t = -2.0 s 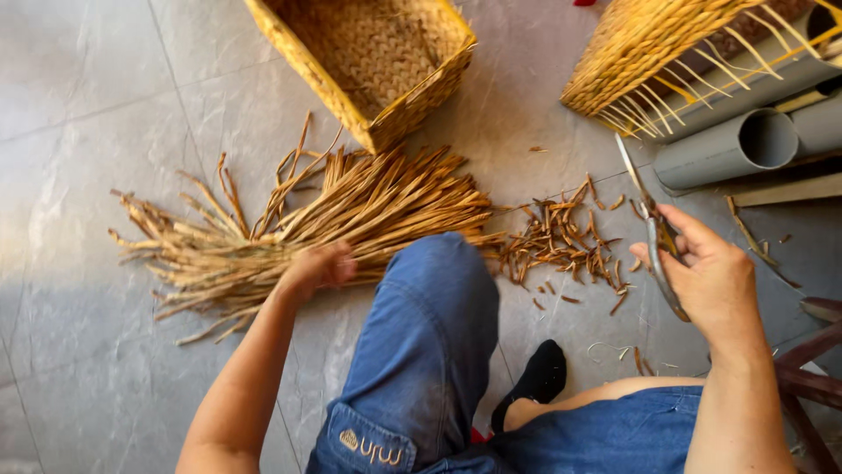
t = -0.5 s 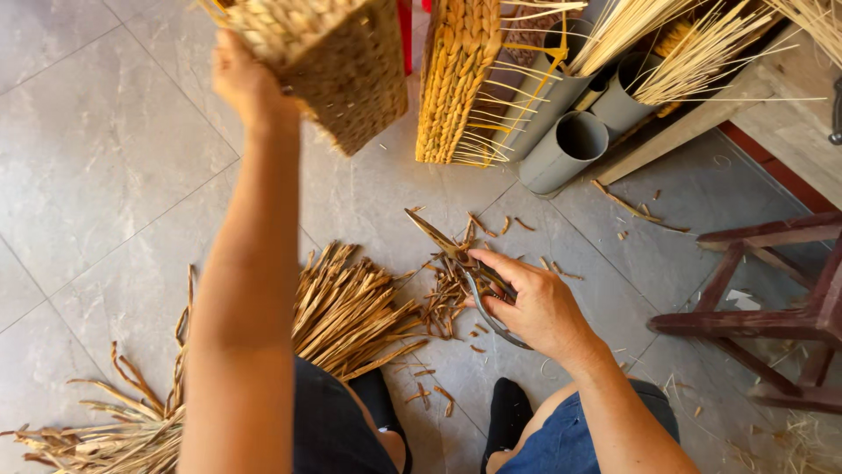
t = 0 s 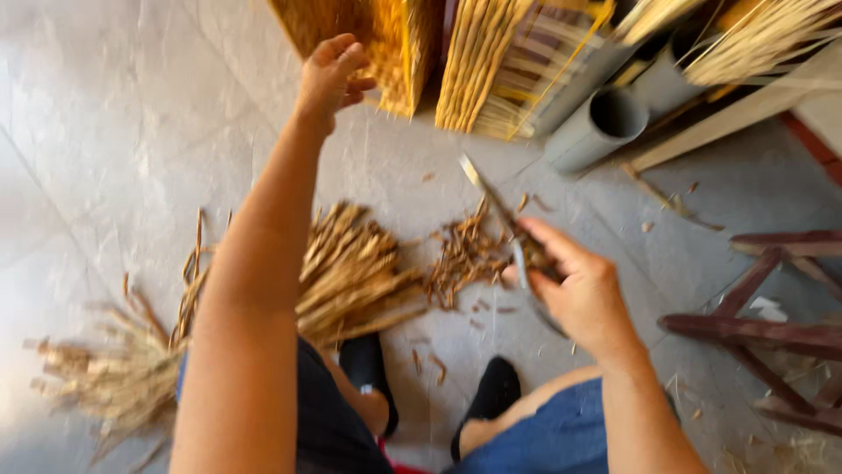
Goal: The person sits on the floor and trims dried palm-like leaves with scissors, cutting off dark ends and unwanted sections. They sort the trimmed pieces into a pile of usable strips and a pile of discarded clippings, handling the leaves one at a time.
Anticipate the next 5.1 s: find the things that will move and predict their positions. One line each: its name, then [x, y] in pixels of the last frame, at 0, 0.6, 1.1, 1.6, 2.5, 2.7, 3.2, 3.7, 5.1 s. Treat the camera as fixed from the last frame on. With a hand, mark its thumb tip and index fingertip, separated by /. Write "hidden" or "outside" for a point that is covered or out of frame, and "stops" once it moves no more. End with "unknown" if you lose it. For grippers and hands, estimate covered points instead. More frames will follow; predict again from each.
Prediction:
metal scissors: [517, 240] [546, 261] [519, 242] [540, 246] [523, 247] [531, 246] [514, 238] [527, 253] [513, 445]
bundle of dried leaves: [300, 303] [300, 303] [256, 307] [243, 310] [243, 327] [237, 341] stops
dried leaf strip: hidden hidden hidden hidden hidden [306, 232] [334, 237] [438, 349] [442, 470]
left hand: [357, 48]/[356, 39] [296, 300]/[290, 306] [355, 323]/[341, 311] [273, 279]/[228, 264] [318, 273]/[280, 254] [306, 270]/[291, 265] [323, 271]/[321, 264] [406, 387]/[405, 362] outside/[427, 464]
right hand: [521, 274]/[522, 219] [533, 311]/[547, 249] [508, 282]/[522, 235] [532, 282]/[544, 240] [517, 282]/[527, 240] [522, 281]/[534, 238] [502, 269]/[516, 224] [486, 307]/[503, 238] outside/[503, 414]

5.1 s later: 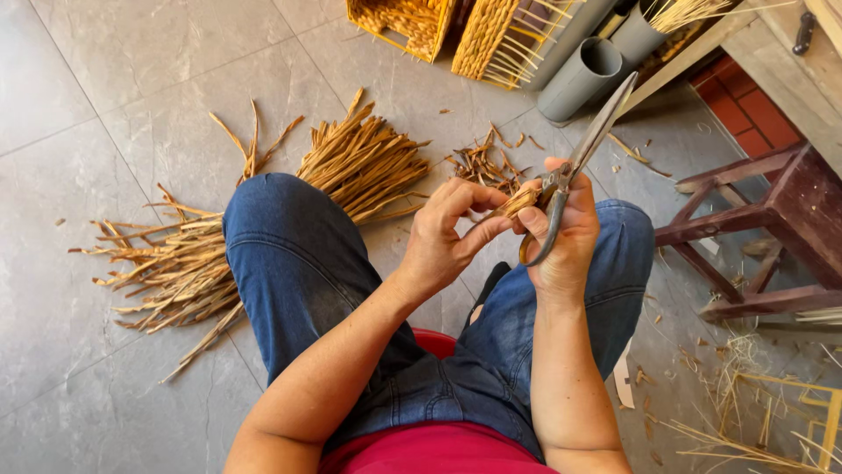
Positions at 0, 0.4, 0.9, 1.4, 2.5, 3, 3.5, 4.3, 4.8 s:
metal scissors: [563, 178] [539, 182] [530, 187] [533, 186] [522, 188] [529, 187] [500, 214] [472, 228] [472, 228]
dried leaf strip: [507, 211] [492, 217] [469, 244] [469, 244] [487, 211] [481, 231] [457, 237] [455, 246] [435, 255]
left hand: [505, 222]/[497, 204] [495, 224]/[496, 217] [476, 209]/[478, 206] [490, 227]/[486, 215] [484, 231]/[473, 215] [487, 238]/[475, 217] [454, 201]/[461, 193] [448, 204]/[457, 199] [446, 202]/[446, 197]
right hand: [522, 211]/[553, 165] [501, 211]/[534, 167] [495, 217]/[525, 172] [498, 219]/[526, 174] [489, 216]/[520, 171] [495, 218]/[523, 173] [473, 242]/[496, 189] [445, 259]/[481, 206] [444, 265]/[476, 209]

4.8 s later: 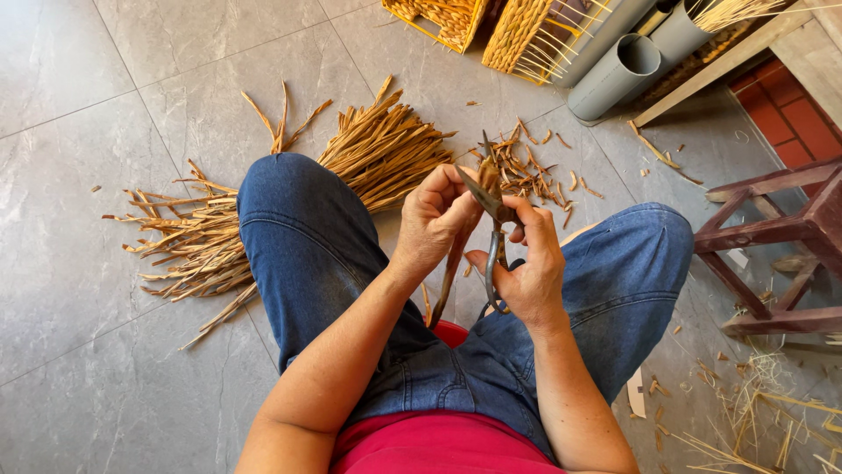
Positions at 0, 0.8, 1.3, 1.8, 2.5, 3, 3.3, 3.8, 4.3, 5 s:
metal scissors: [500, 219] [500, 215] [508, 213] [501, 214] [504, 221] [548, 185] [661, 118] [653, 119] [565, 195] [533, 236]
dried leaf strip: [459, 244] [457, 243] [447, 260] [456, 253] [469, 252] [497, 237] [488, 146] [342, 82] [422, 92] [527, 169]
left hand: [475, 190]/[475, 185] [472, 187]/[479, 169] [476, 188]/[487, 176] [478, 189]/[485, 184] [487, 193]/[488, 193] [501, 216]/[497, 187] [487, 161]/[494, 161] [324, 56]/[340, 55] [422, 130]/[437, 136] [447, 254]/[444, 248]
right hand: [468, 254]/[506, 199] [463, 250]/[508, 196] [471, 249]/[514, 197] [465, 247]/[509, 195] [478, 241]/[506, 201] [509, 205]/[531, 187] [611, 138]/[634, 110] [627, 140]/[630, 126] [534, 194]/[558, 161] [528, 245]/[537, 235]

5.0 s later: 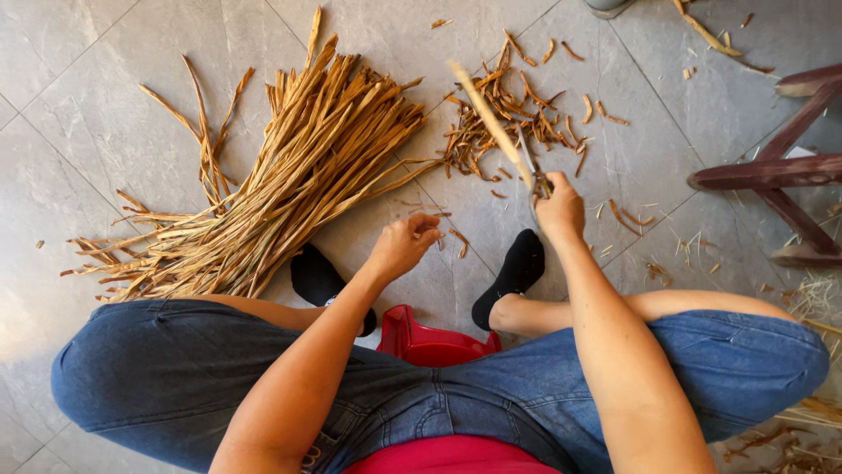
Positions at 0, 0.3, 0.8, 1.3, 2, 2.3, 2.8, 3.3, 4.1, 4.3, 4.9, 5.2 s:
metal scissors: [537, 182] [591, 166] [608, 174] [579, 151] [492, 176] [525, 142] [497, 159] [499, 136] hidden hidden hidden [718, 83]
dried leaf strip: [507, 145] [572, 132] [568, 152] stops
dried leaf strip: hidden hidden hidden [436, 153] [452, 156] [425, 146] [434, 119] [431, 168] [633, 148] [657, 137] [624, 145] [598, 150]
left hand: [433, 233]/[429, 223] [407, 226]/[398, 214] [371, 189]/[371, 182] [432, 167]/[432, 168] [440, 116]/[449, 95] [419, 109]/[431, 104] [430, 122]/[435, 106] [445, 138]/[446, 127] [429, 168]/[427, 159] [421, 171]/[420, 147] [342, 181]/[343, 182] [356, 198]/[357, 198]
right hand: [531, 194]/[542, 179] [586, 188]/[601, 173] [589, 203]/[611, 177] [543, 163]/[560, 142] [450, 206]/[468, 169] [482, 194]/[500, 130] [472, 211]/[479, 150] [461, 193]/[475, 144] [832, 147]/outside outside unknown

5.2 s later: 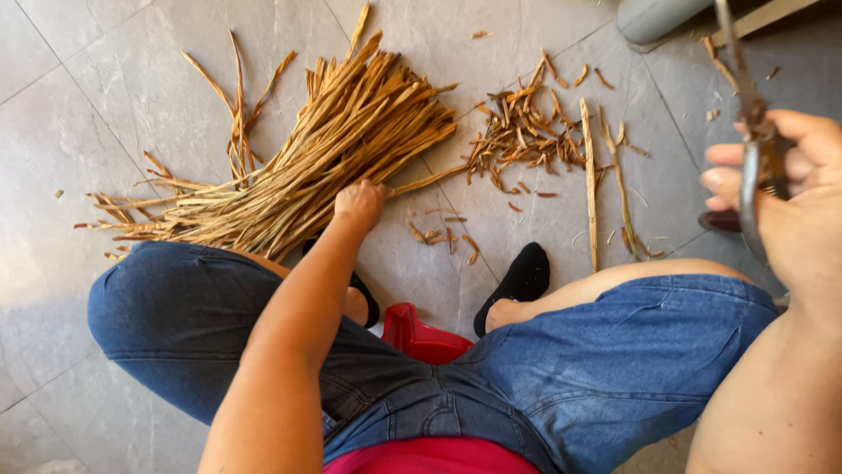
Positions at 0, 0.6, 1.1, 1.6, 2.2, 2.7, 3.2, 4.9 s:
metal scissors: [755, 125] [635, 88] [546, 155] [454, 239] [558, 141] [546, 146] [542, 158] hidden
dried leaf strip: [421, 182] [469, 153] [564, 76] [457, 143] [506, 135] [511, 140] [496, 172] hidden
left hand: [375, 195]/[375, 195] [479, 127]/[490, 129] [492, 125]/[509, 92] [466, 62]/[483, 53] [507, 100]/[524, 95] [528, 130]/[520, 120] [522, 124]/[521, 119] [446, 171]/[443, 150]
right hand: [718, 176]/[754, 122] [580, 134]/[607, 98] [508, 181]/[529, 143] [451, 265]/[446, 225] [513, 188]/[557, 119] [502, 196]/[554, 122] [497, 209]/[536, 133] unknown

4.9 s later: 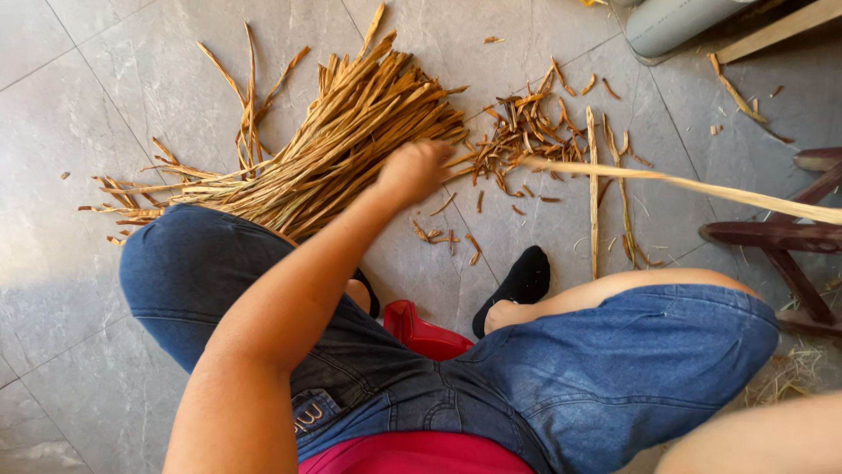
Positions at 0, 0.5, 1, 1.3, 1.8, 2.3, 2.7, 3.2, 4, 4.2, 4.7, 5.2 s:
metal scissors: hidden hidden [748, 96] [687, 90] [666, 100] [548, 153] [541, 116] [484, 164] [530, 148] [571, 115] [548, 129] [585, 121]
dried leaf strip: hidden outside [691, 192] stops
dried leaf strip: hidden hidden hidden [419, 202] [421, 211] [506, 169] [508, 95] [470, 76] [420, 93] [413, 114] [444, 125] [439, 133]
left hand: [453, 172]/[451, 152] [383, 196]/[383, 195] [384, 211]/[381, 199] [390, 219]/[383, 211] [378, 248]/[380, 241] [517, 208]/[513, 204] [505, 151]/[520, 131] [474, 52]/[486, 61] outside outside [485, 80]/[502, 95] [485, 86]/[504, 91]

